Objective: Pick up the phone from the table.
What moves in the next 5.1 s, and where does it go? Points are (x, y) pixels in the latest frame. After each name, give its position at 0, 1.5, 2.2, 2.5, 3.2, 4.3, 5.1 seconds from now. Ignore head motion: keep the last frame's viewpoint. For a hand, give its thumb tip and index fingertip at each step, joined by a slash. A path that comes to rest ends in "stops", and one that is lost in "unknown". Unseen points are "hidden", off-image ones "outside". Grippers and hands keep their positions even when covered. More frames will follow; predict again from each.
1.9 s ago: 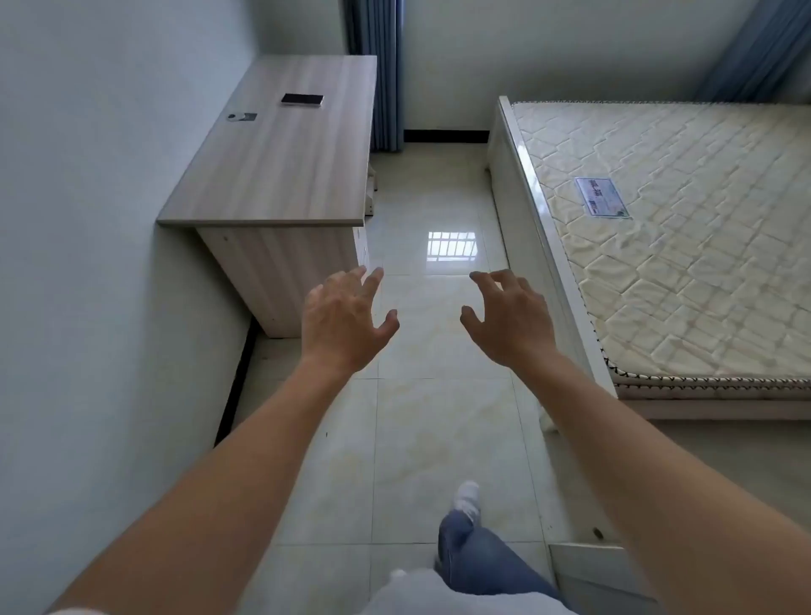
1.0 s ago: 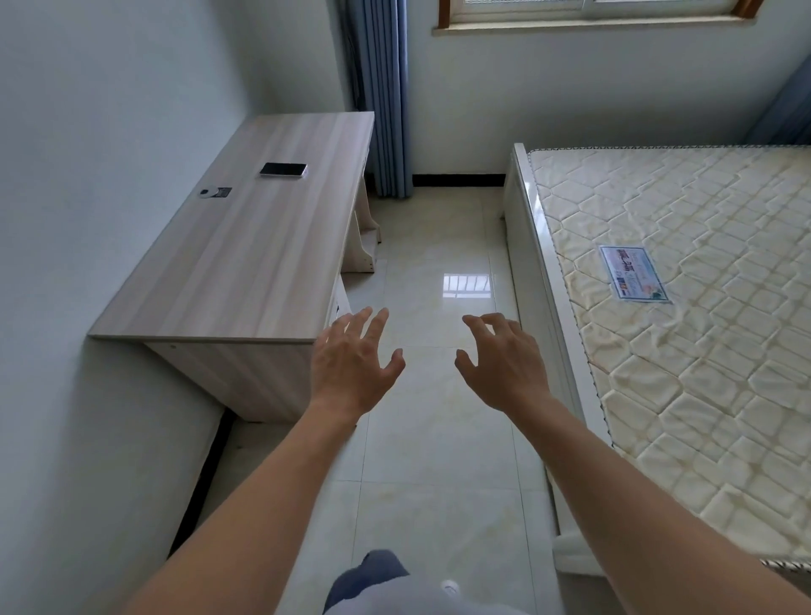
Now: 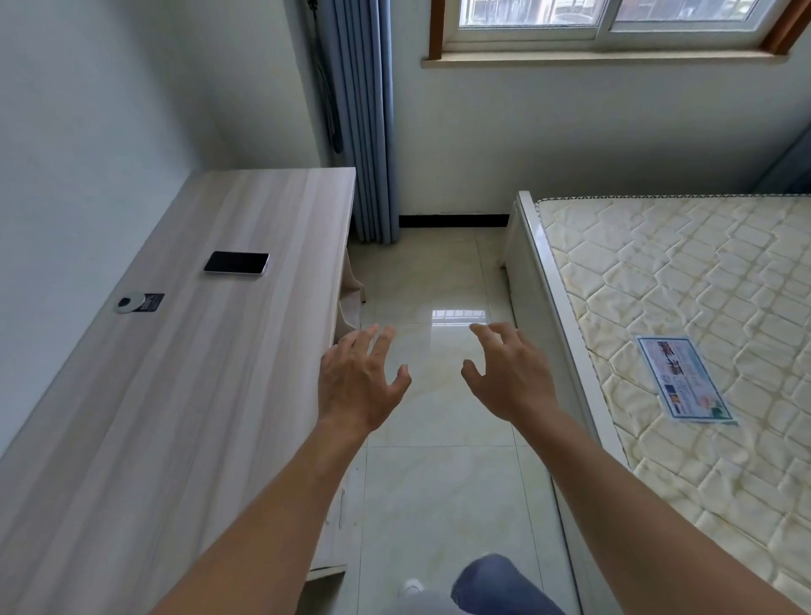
black smartphone: (236, 262) (236, 262) (236, 262) (236, 262) (233, 263) (228, 222) (236, 185)
left hand: (403, 366)/(387, 332) (337, 170)/(323, 164) (252, 205)/(229, 207) (251, 223)/(230, 228) (235, 249)/(223, 271) (221, 212)/(215, 219) (230, 177)/(228, 185)
right hand: (466, 363)/(475, 329) (361, 155)/(358, 145) (262, 169)/(250, 167) (255, 185)/(241, 185) (267, 235)/(245, 233) (244, 200)/(231, 204) (253, 173)/(268, 173)

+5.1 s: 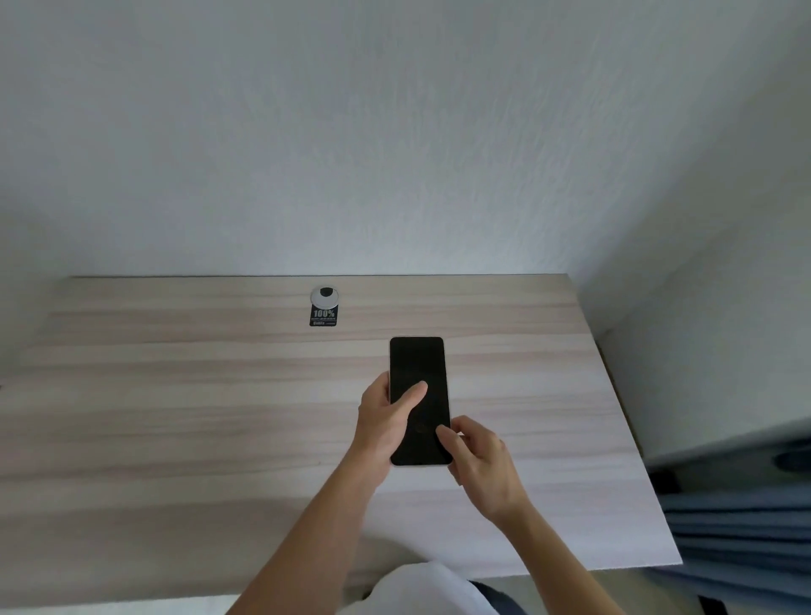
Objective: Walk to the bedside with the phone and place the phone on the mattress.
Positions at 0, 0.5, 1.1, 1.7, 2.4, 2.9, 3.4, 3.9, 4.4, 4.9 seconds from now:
black smartphone: (419, 401) (332, 428) outside outside outside outside outside hidden hidden hidden
left hand: (427, 388)/(419, 386) (329, 412)/(320, 410) outside outside outside outside unknown
right hand: (440, 430)/(451, 459) (357, 454)/(360, 474) outside outside outside outside outside unknown

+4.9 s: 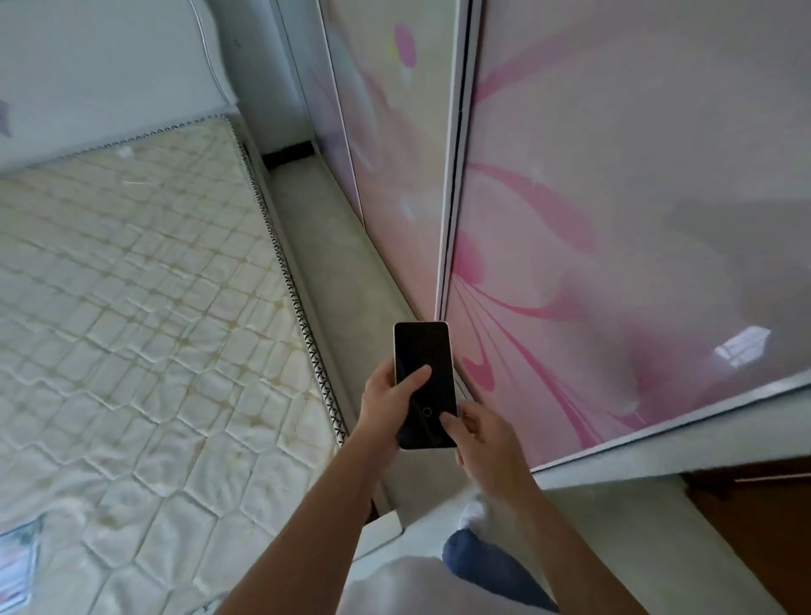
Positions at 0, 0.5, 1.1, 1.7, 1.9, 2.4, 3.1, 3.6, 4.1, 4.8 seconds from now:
black smartphone: (424, 384) (400, 300) (294, 174) (234, 105) (226, 77) (225, 10) outside outside outside outside
left hand: (428, 376)/(424, 367) (400, 311)/(393, 307) (313, 203)/(309, 200) (258, 147)/(255, 148) (247, 115)/(245, 117) (242, 49)/(241, 52) (229, 17)/(230, 22) (198, 1)/(199, 5) outside/(168, 0) (118, 20)/(116, 25)
right hand: (442, 416)/(448, 437) (419, 340)/(424, 355) (329, 222)/(334, 233) (272, 158)/(276, 162) (261, 126)/(265, 133) (256, 58)/(256, 61) (239, 24)/(238, 33) (208, 7)/(208, 14) outside/(187, 7) (128, 18)/(142, 18)

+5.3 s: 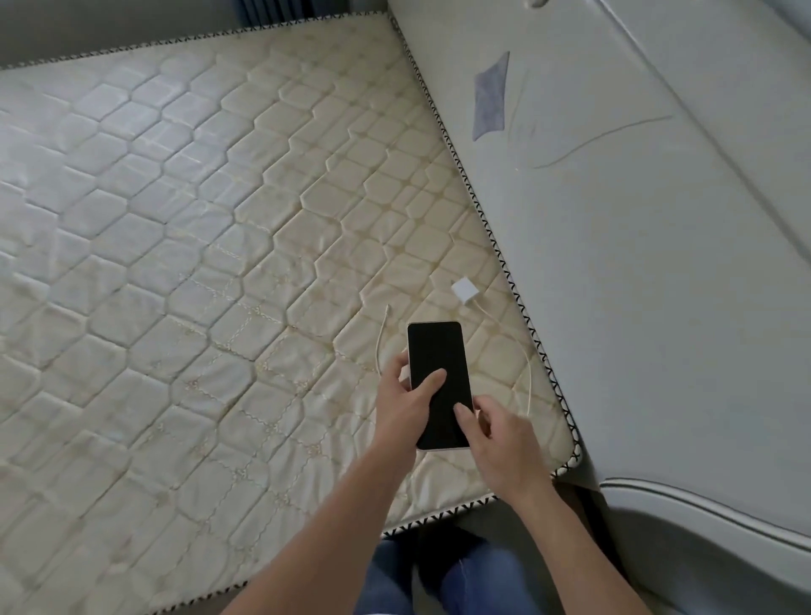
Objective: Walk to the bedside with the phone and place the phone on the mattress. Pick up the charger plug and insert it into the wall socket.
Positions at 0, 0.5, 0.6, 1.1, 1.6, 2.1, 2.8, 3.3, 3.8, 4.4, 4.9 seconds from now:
black smartphone: (440, 384) (422, 375) (426, 372) (429, 367) (432, 360) stops
white charger plug: (465, 289) (465, 289) (465, 289) (465, 289) (465, 289) (460, 292) (488, 317) (614, 387) outside outside (783, 597)
white charging cable: (379, 349) (379, 349) (379, 349) (379, 349) (379, 349) (379, 349) (379, 349) (375, 350) (581, 586) (601, 569) (614, 555)
left hand: (445, 376)/(431, 362) (424, 365)/(411, 359) (427, 363)/(413, 358) (431, 361)/(415, 353) (411, 371)/(406, 334) (413, 380)/(401, 334) (411, 380)/(401, 332) (519, 382)/(523, 326) (686, 567)/(759, 519) (718, 568)/outside (732, 563)/(793, 536)
right hand: (459, 407)/(476, 438) (461, 395)/(464, 389) (466, 396)/(470, 385) (459, 412)/(466, 384) (470, 361)/(475, 341) (449, 302)/(468, 282) (481, 325)/(486, 327) (595, 385)/(600, 386) outside outside (763, 583)/(749, 582)

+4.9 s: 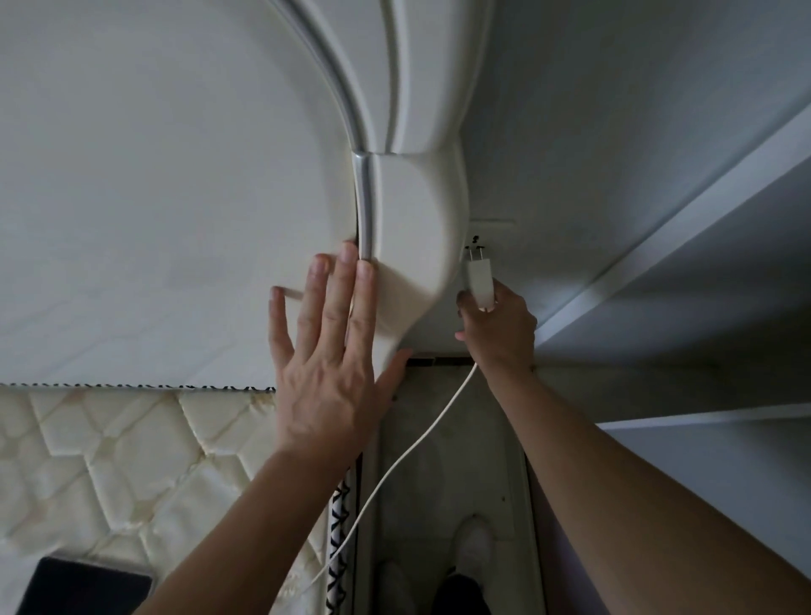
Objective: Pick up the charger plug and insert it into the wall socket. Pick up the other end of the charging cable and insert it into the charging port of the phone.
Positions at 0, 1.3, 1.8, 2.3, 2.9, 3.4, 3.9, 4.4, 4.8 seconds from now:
white charger plug: (480, 283) (475, 265) (477, 260) (476, 263) (473, 271) (473, 271) (473, 271) (473, 271) hidden
white charging cable: (387, 476) (398, 448) (406, 457) (396, 466) (235, 577) stops
left hand: (406, 342)/(351, 264) (409, 343)/(353, 262) (410, 346)/(352, 263) (402, 352)/(355, 265) (443, 423)/(413, 279) unknown
right hand: (464, 295)/(462, 308) (466, 265)/(457, 284) (461, 254)/(458, 279) (467, 264)/(466, 270) (567, 353)/(567, 304) unknown

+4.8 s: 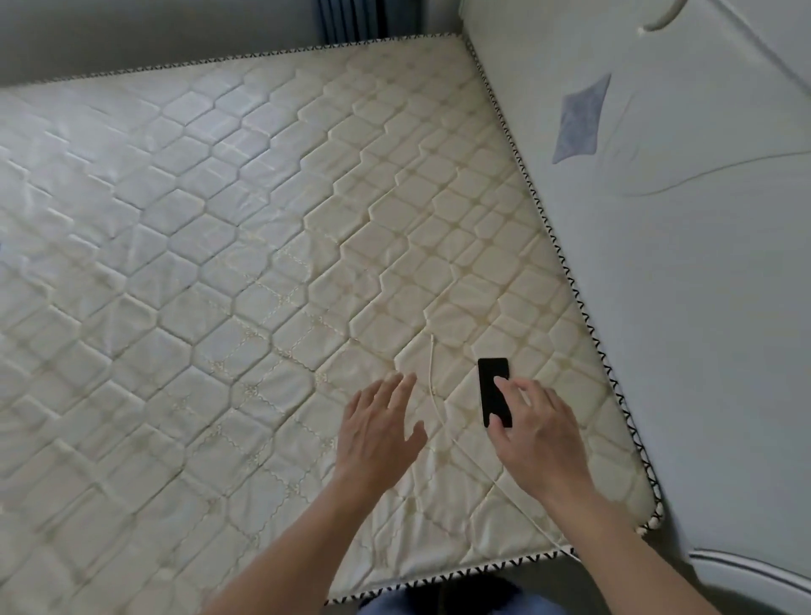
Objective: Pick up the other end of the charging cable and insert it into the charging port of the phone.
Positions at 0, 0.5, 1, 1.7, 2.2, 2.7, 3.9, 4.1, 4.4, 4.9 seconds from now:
black smartphone: (495, 392) (495, 392) (495, 392) (495, 392) (495, 392) (495, 392) (496, 385) (499, 381) (500, 381) (502, 374)
white charging cable: (444, 421) (444, 421) (444, 421) (431, 459) (446, 509) (436, 509) (422, 505) (411, 496) (407, 495) (410, 485)
left hand: (422, 422)/(410, 374) (415, 397)/(405, 365) (418, 405)/(403, 363) (423, 398)/(407, 360) (494, 414)/(499, 382) (500, 410)/(507, 374) (504, 403)/(512, 367) (505, 400)/(514, 363) (506, 398)/(516, 363) (504, 393)/(518, 349)
right hand: (495, 419)/(500, 384) (460, 398)/(462, 384) (432, 346)/(442, 342) (473, 370)/(471, 374) (506, 449)/(508, 452) (501, 435)/(506, 450) (499, 430)/(502, 442) (499, 425)/(501, 434) (500, 423)/(502, 431) (501, 412)/(504, 421)

